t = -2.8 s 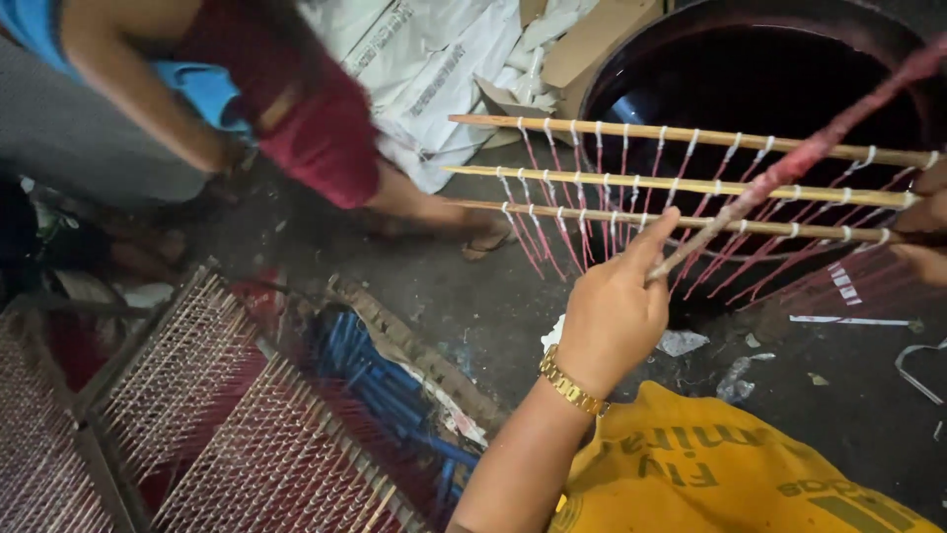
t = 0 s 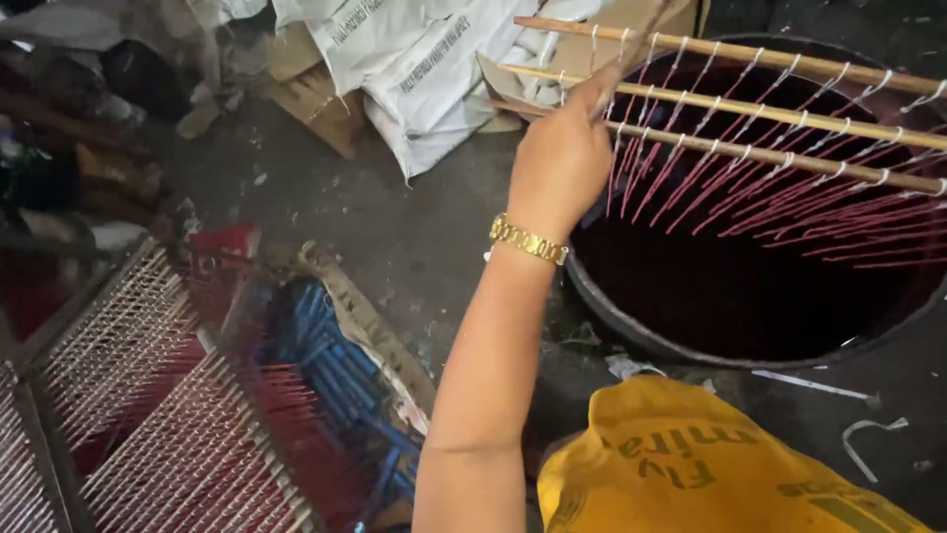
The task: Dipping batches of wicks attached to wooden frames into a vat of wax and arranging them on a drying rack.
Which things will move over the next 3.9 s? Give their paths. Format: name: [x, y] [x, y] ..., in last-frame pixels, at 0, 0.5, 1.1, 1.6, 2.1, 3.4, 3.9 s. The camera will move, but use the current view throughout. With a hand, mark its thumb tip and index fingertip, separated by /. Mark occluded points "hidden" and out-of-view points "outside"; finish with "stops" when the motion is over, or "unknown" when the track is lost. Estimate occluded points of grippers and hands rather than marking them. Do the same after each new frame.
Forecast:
thin stick with red wax-coated tip: [629, 56] [561, 109] [479, 337] [516, 386] [509, 398] [458, 365] [449, 374]
three wooden rods with hanging wicks: hidden [744, 121] [712, 139] [702, 182] [699, 184] [811, 56] [687, 169]
left hand: [588, 131]/[611, 69] [558, 202]/[569, 158] [499, 390]/[505, 366] [519, 436]/[524, 411] [516, 447]/[525, 421] [479, 400]/[486, 384] [472, 410]/[481, 399]

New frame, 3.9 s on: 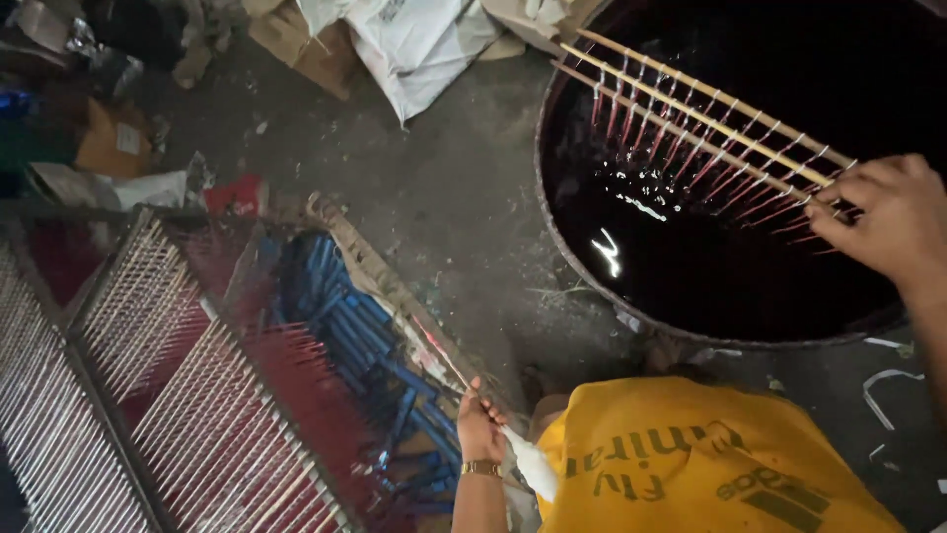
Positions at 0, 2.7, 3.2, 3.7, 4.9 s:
thin stick with red wax-coated tip: [445, 357] [360, 379] [238, 479] outside outside
three wooden rods with hanging wicks: [713, 126] hidden hidden [62, 316] [83, 367]
left hand: [469, 392]/[479, 381] [392, 425]/[403, 413] [292, 525]/[295, 507] outside/[219, 532] [247, 528]/[250, 511]

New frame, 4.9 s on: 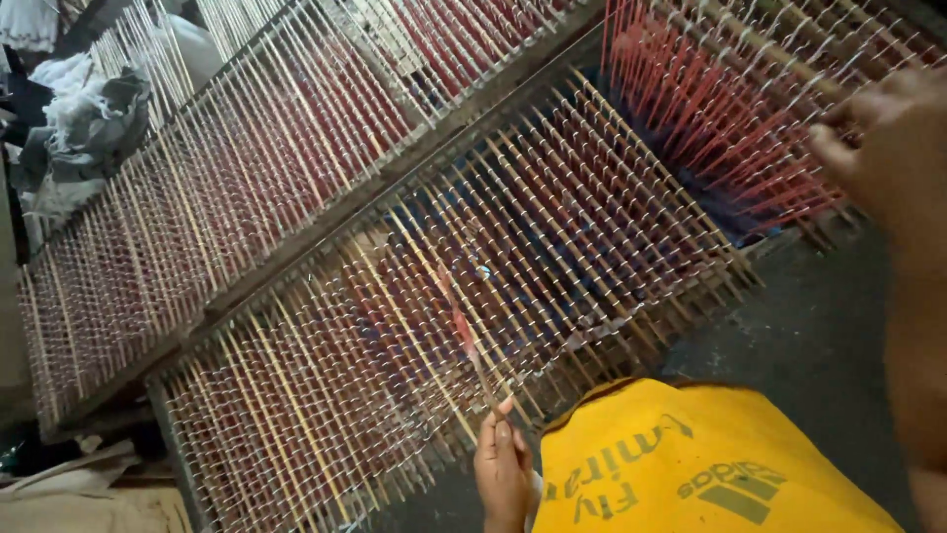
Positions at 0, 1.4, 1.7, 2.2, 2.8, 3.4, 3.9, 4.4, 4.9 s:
thin stick with red wax-coated tip: [468, 341] [500, 330] [506, 334] [500, 325] [496, 288] [725, 393] outside outside outside
three wooden rods with hanging wicks: [769, 59] [684, 142] [680, 153] [680, 153] hidden hidden hidden hidden hidden
three wooden rods with hanging wicks: hidden hidden hidden [724, 128] [816, 74] outside outside hidden hidden
left hand: [501, 423]/[513, 398] [530, 404]/[540, 390] [533, 401]/[541, 384] [534, 405]/[542, 387] [512, 373]/[527, 355] [691, 466]/[711, 460] outside outside outside
right hand: [812, 120]/[837, 119] [720, 213]/[729, 206] [796, 191]/[782, 182] [755, 187]/[771, 185] [845, 162]/[855, 163] outside outside outside outside

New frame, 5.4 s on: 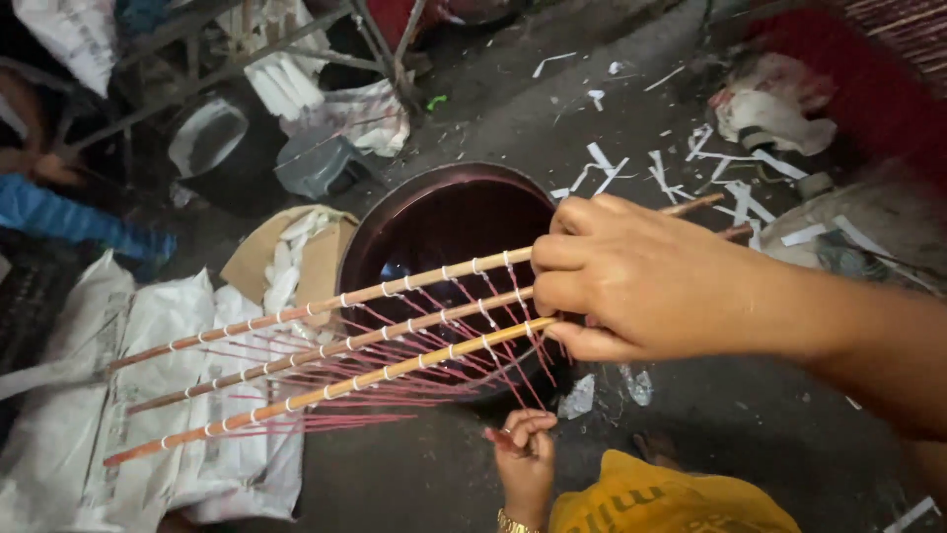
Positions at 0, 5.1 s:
thin stick with red wax-coated tip: [500, 437] outside
three wooden rods with hanging wicks: [400, 329] [455, 275]
left hand: [539, 433]/[553, 428] outside
right hand: [550, 334]/[569, 312] [519, 264]/[522, 260]

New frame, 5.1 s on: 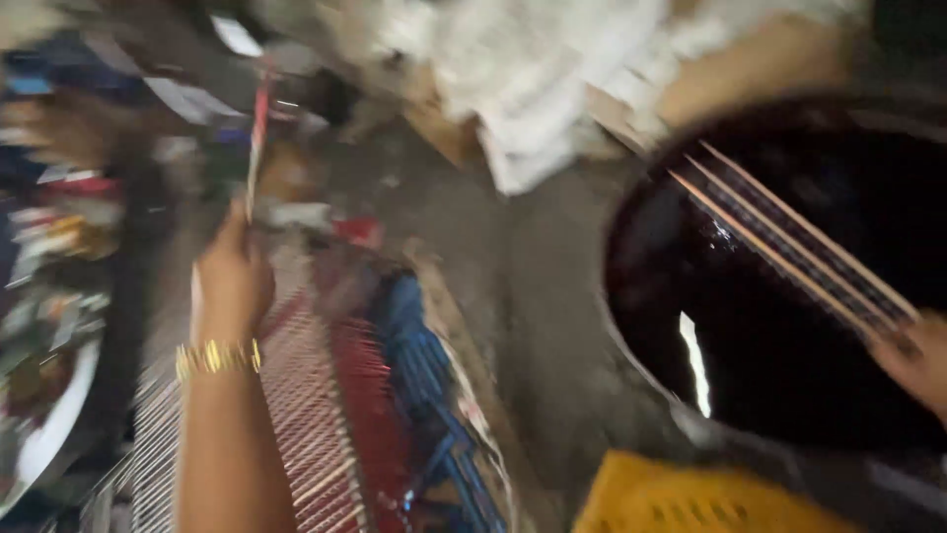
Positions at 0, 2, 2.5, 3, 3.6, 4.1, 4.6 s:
thin stick with red wax-coated tip: [257, 141] [736, 337] [758, 329] [777, 277] [748, 329] [649, 376] [625, 391]
three wooden rods with hanging wicks: [799, 244] hidden hidden [858, 35] [839, 58] [775, 229] [776, 252]
left hand: [249, 244]/[247, 199] [665, 405]/[697, 379] [696, 384]/[713, 346] [685, 360]/[698, 319] [673, 388]/[688, 368] [605, 439]/[613, 417] [589, 461]/[592, 435]

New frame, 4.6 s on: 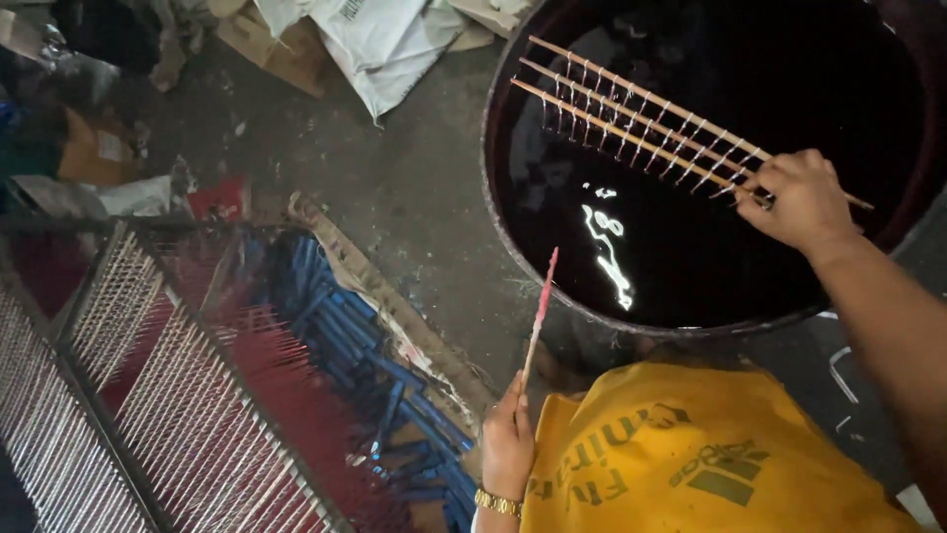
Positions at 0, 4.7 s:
thin stick with red wax-coated tip: [540, 318] outside
three wooden rods with hanging wicks: [658, 130] outside
left hand: [520, 400]/[518, 371] [88, 513]/[88, 507]
right hand: [741, 201]/[745, 190] outside

